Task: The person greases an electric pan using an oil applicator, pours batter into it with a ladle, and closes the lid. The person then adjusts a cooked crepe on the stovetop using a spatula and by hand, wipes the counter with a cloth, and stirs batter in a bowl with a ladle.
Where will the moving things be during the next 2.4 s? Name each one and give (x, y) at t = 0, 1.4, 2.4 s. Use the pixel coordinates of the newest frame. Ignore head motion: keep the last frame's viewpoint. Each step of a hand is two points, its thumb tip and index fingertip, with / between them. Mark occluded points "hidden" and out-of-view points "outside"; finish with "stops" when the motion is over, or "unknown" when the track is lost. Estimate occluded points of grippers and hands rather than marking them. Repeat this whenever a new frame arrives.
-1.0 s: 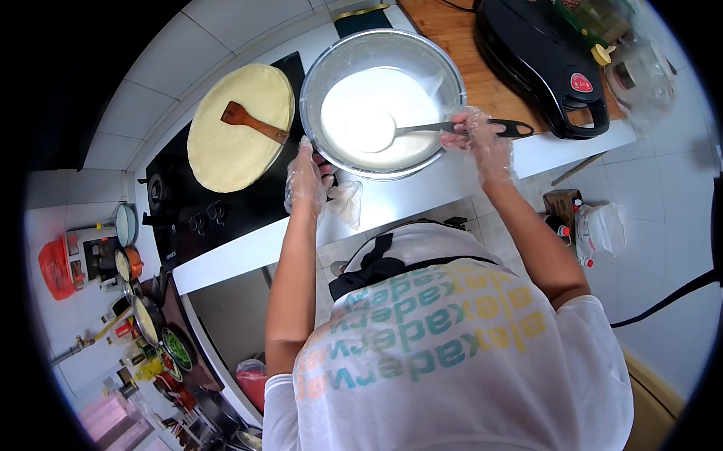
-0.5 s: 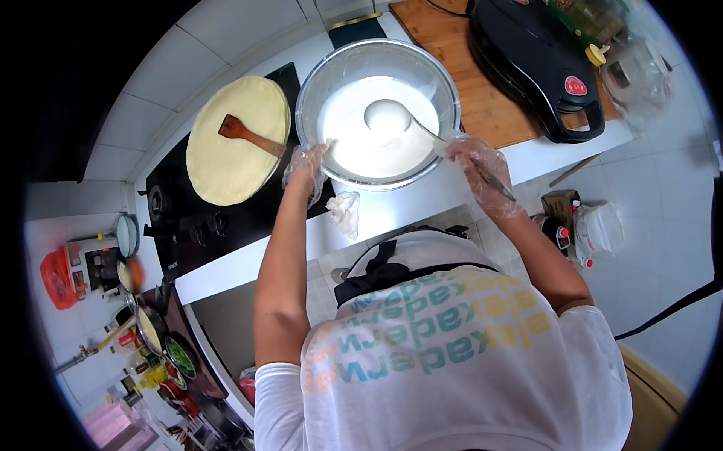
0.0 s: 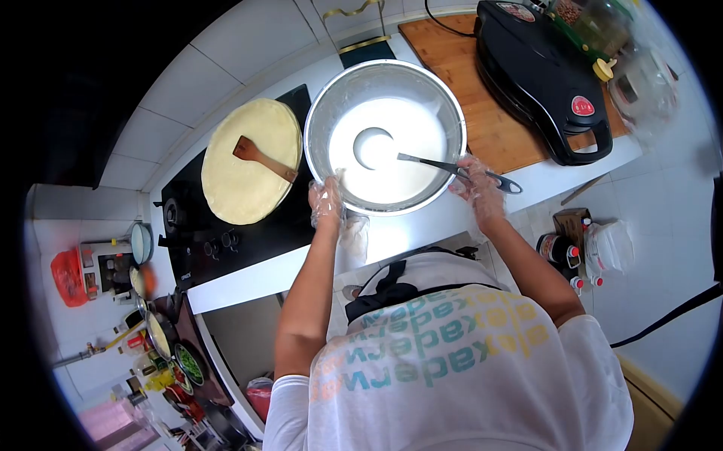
steel mixing bowl of batter: (385, 136) (379, 87) (380, 82)
metal ladle: (420, 160) (419, 117) (417, 120)
left hand: (331, 176)/(330, 182) (339, 128)/(333, 144) (352, 144)/(329, 134)
right hand: (474, 161)/(460, 164) (464, 103)/(455, 103) (460, 110)/(453, 110)

